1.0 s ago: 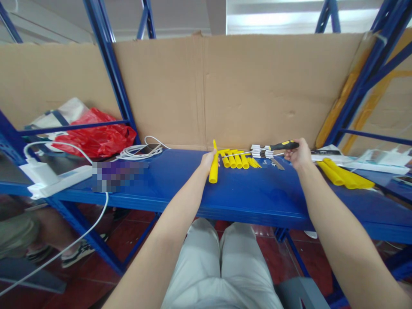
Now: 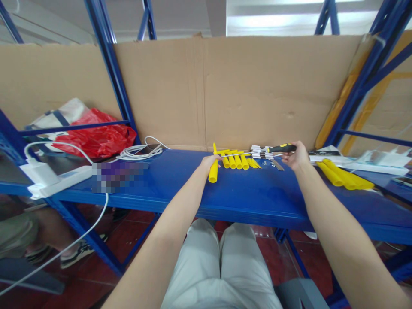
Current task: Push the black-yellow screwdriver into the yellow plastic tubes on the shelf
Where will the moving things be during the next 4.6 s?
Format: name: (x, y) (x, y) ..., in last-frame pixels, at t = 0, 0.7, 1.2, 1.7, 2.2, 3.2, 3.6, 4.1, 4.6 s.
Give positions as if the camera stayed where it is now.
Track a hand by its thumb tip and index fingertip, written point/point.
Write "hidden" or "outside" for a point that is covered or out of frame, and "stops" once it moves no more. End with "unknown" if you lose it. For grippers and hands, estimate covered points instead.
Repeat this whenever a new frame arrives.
black and yellow screwdriver: (265, 150) (264, 150) (265, 151) (255, 156) (231, 168) stops
yellow plastic T-shaped tube handle: (214, 167) (214, 166) (213, 165) (213, 165) (213, 165) (215, 165) (232, 167) (248, 163) (255, 163)
left hand: (222, 159)/(223, 158) (221, 158)/(222, 155) (219, 157)/(219, 154) (220, 156)/(219, 153) (220, 156)/(219, 152) (222, 157)/(221, 155) (241, 160)/(241, 155) (260, 153)/(260, 151) (265, 155)/(265, 153)
right hand: (290, 143)/(290, 146) (288, 141)/(289, 146) (289, 143)/(290, 146) (274, 147)/(272, 149) (253, 172)/(252, 163) (254, 164)/(254, 165) (248, 159)/(251, 159) (254, 154)/(255, 156) (258, 156)/(264, 158)

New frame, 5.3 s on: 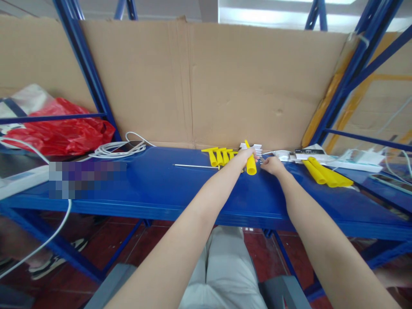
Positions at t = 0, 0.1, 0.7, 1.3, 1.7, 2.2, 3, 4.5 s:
yellow plastic T-shaped tube handle: (250, 159) (251, 159) (241, 156) (207, 162) (207, 167) (206, 167) (205, 167) (201, 166)
right hand: (261, 166)/(262, 167) (261, 167)/(261, 167) (260, 164)/(254, 163) (256, 164)/(249, 163) (252, 163)/(247, 161) (262, 161)/(268, 166) (264, 163)/(268, 164) (236, 169)/(239, 166)

